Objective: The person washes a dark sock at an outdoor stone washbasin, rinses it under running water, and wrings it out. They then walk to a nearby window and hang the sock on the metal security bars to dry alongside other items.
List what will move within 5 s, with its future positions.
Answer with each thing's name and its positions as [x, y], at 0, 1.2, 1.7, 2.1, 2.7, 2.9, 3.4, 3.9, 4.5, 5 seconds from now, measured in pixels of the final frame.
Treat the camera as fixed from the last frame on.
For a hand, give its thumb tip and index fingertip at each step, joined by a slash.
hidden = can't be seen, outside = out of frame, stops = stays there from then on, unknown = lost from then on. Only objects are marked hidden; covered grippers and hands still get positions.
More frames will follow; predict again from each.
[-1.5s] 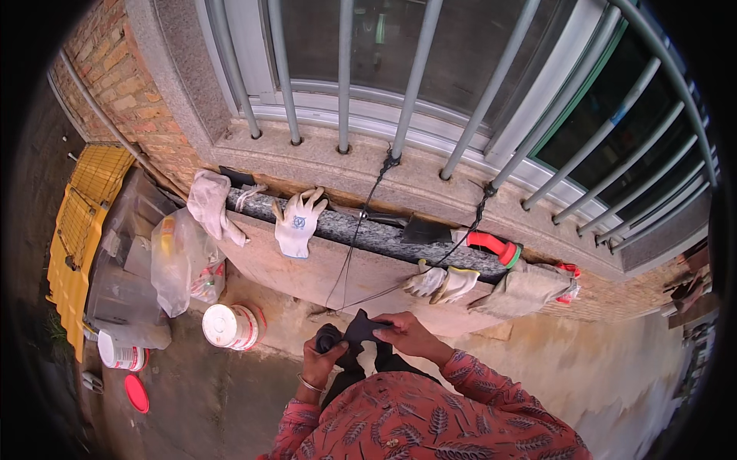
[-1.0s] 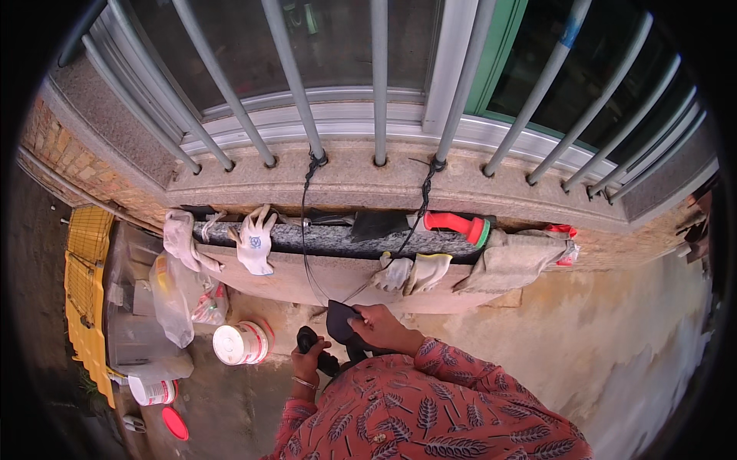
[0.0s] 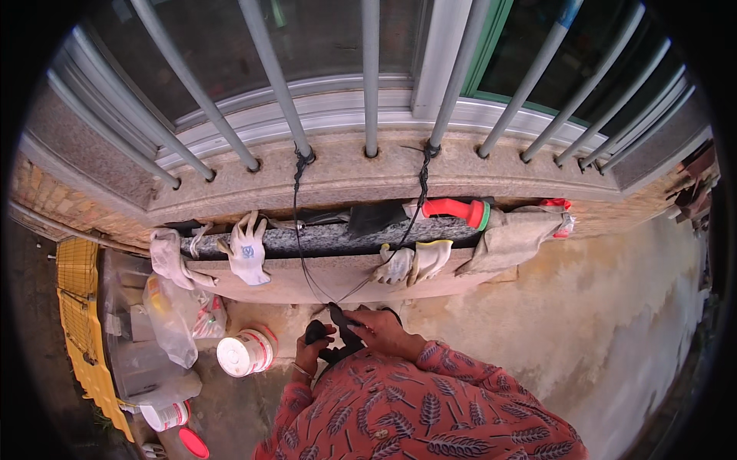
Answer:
dark sock: [343, 324] [351, 293] [338, 265] [340, 263] [341, 267] [338, 266] stops
dark sock: [314, 332] [320, 306] [315, 282] [311, 276] [321, 285] [319, 281] [324, 275] [333, 281] [339, 293] [361, 303]
left hand: [326, 343]/[330, 329] [330, 314]/[326, 309] [325, 290]/[321, 285] [321, 283]/[315, 277] [330, 290]/[325, 285] [329, 287]/[325, 284] [336, 278]/[333, 272] [339, 296]/[338, 271] [319, 299]/[318, 290] [317, 306]/[317, 302]
right hand: [354, 330]/[345, 312] [367, 294]/[361, 282] [361, 258]/[353, 243] [361, 254]/[359, 244] [357, 261]/[358, 253] [356, 255]/[357, 246] [361, 251]/[371, 246] [334, 287]/[337, 279] [347, 285]/[349, 290] [353, 289]/[355, 290]

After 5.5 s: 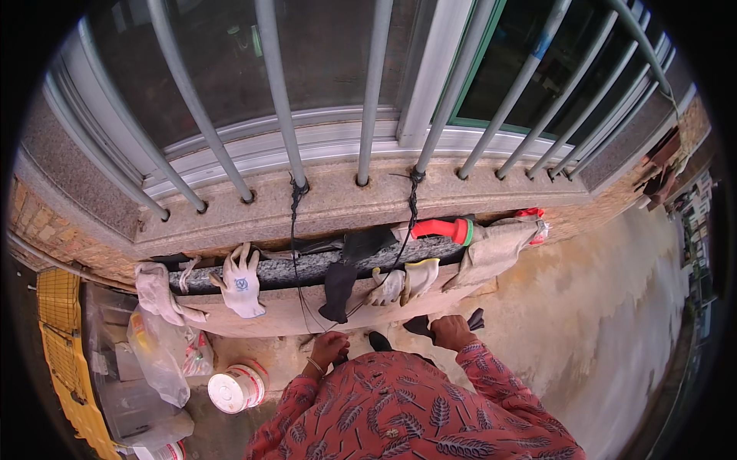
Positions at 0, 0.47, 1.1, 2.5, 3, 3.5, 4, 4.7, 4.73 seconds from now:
dark sock: [435, 328] [441, 354] [394, 326] [360, 327] [335, 326] [335, 312] [332, 307] stops
left hand: [342, 340]/[346, 338] [356, 338]/[359, 338] [360, 314]/[374, 315] [351, 323]/[349, 321] [305, 321]/[313, 325] [298, 327]/[307, 327] [277, 324]/[287, 329] [274, 320]/[289, 320] [279, 321]/[294, 320]
right hand: [432, 335]/[438, 330] [454, 335]/[451, 331] [378, 332]/[375, 321] [363, 323]/[365, 317] [375, 314]/[371, 308] [373, 276]/[371, 275] [382, 264]/[382, 260] [357, 264]/[359, 254] [354, 275]/[355, 264]

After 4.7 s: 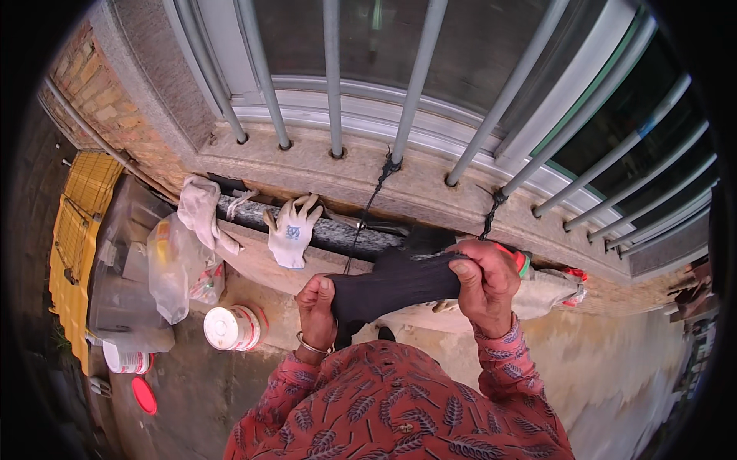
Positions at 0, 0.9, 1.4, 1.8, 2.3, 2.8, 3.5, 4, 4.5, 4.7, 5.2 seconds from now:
dark sock: [391, 286] [231, 297] [224, 284] [207, 264] [269, 251] [288, 256] [299, 245] [293, 241] stops
white work glove with blue logo and cuff: [293, 232] [293, 232] [282, 228] [239, 189] [248, 218] [248, 218] [248, 218] [248, 218] [248, 218] [248, 217] [262, 249]
left hand: [331, 279]/[344, 284] [295, 270]/[304, 271] [268, 234]/[268, 232] [229, 194]/[230, 183] [247, 251]/[246, 249] [323, 280]/[313, 265] [340, 288]/[332, 278] [343, 290]/[335, 275] [266, 255]/[269, 256] [244, 237]/[249, 240] [295, 264]/[288, 253]
right hand: [444, 261]/[447, 252] [327, 308]/[327, 300] [319, 301]/[319, 294] [293, 289]/[292, 284] [333, 246]/[329, 239] [329, 251]/[325, 244] [347, 232]/[340, 225] [343, 223]/[335, 216] [346, 318]/[343, 315] [357, 328]/[355, 325] [305, 276]/[303, 247]

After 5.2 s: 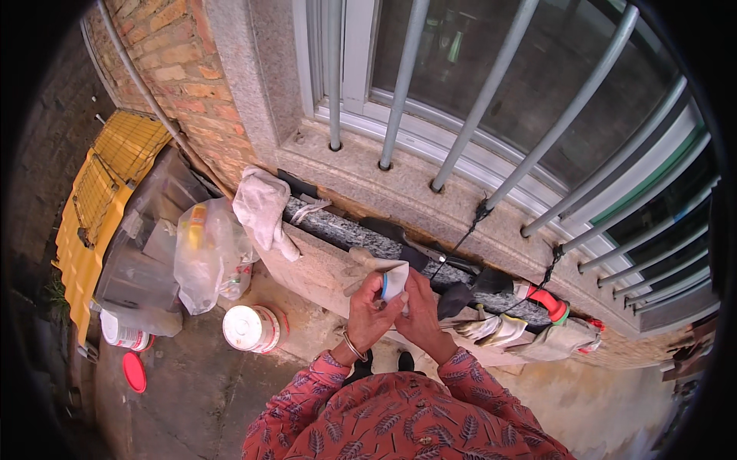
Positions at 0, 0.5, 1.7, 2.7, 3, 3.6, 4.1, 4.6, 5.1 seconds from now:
white work glove with blue logo and cuff: [382, 276] [393, 304] [390, 310] [363, 313] [343, 304] [315, 230] stops
left hand: [396, 291]/[390, 280] [344, 298]/[351, 289] [329, 295]/[353, 297] [350, 296]/[354, 298] [326, 285]/[331, 292] [303, 211]/[303, 204] [319, 279]/[318, 277] [325, 267]/[328, 271] [312, 285]/[314, 285]
right hand: [394, 303]/[400, 275] [432, 274]/[394, 278] [424, 289]/[399, 294] [385, 302]/[378, 315] [362, 301]/[359, 311] [381, 272]/[377, 268] [404, 364]/[402, 368] [438, 369]/[435, 374] [447, 377]/[446, 375]

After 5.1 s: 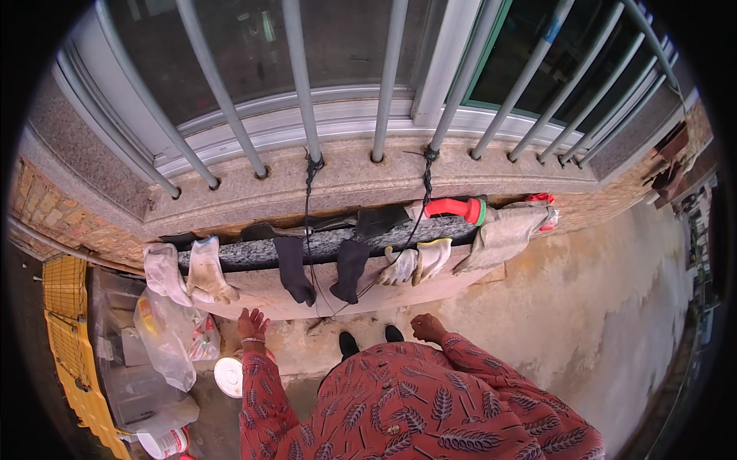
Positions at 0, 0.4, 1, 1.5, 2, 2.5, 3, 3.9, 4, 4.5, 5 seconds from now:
white work glove with yellow cuff: [431, 260] [431, 260] [431, 260] [434, 263] [410, 267] [413, 271] [423, 277] [430, 283] [429, 283] [433, 287] [441, 285]
left hand: [243, 311]/[247, 309] [318, 335]/[319, 336] [361, 335]/[361, 335] [422, 287]/[421, 280] [398, 261]/[409, 261] [398, 258]/[415, 262] [408, 252]/[428, 257] [425, 275]/[425, 268] [423, 278]/[421, 269] [418, 287]/[416, 281] [416, 294]/[414, 291]
right hand: [412, 328]/[411, 326] [417, 310]/[415, 311] [436, 272]/[437, 273] [434, 286]/[435, 279] [442, 315]/[439, 309] [463, 278]/[456, 275] [451, 264]/[439, 269] [433, 284]/[429, 287] [437, 284]/[432, 287] [447, 284]/[438, 291] [459, 280]/[452, 285]

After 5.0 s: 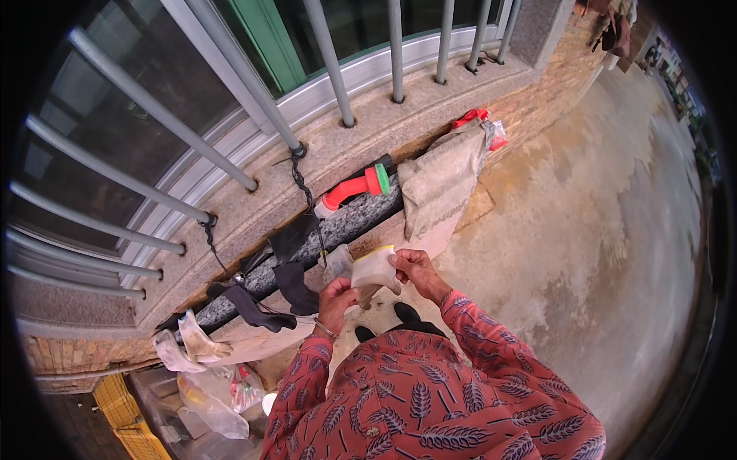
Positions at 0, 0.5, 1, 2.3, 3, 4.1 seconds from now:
white work glove with yellow cuff: [374, 271] [385, 277] [388, 223] [397, 228] stops
left hand: [357, 289]/[355, 286] [368, 285]/[366, 288] [340, 279]/[335, 277] [331, 286]/[325, 286] [330, 281]/[327, 282] [341, 297]/[342, 300]
right hand: [391, 258]/[388, 265] [396, 259]/[394, 262] [399, 201]/[402, 203] [470, 179]/[472, 179] [466, 172]/[470, 171] [402, 210]/[403, 201]

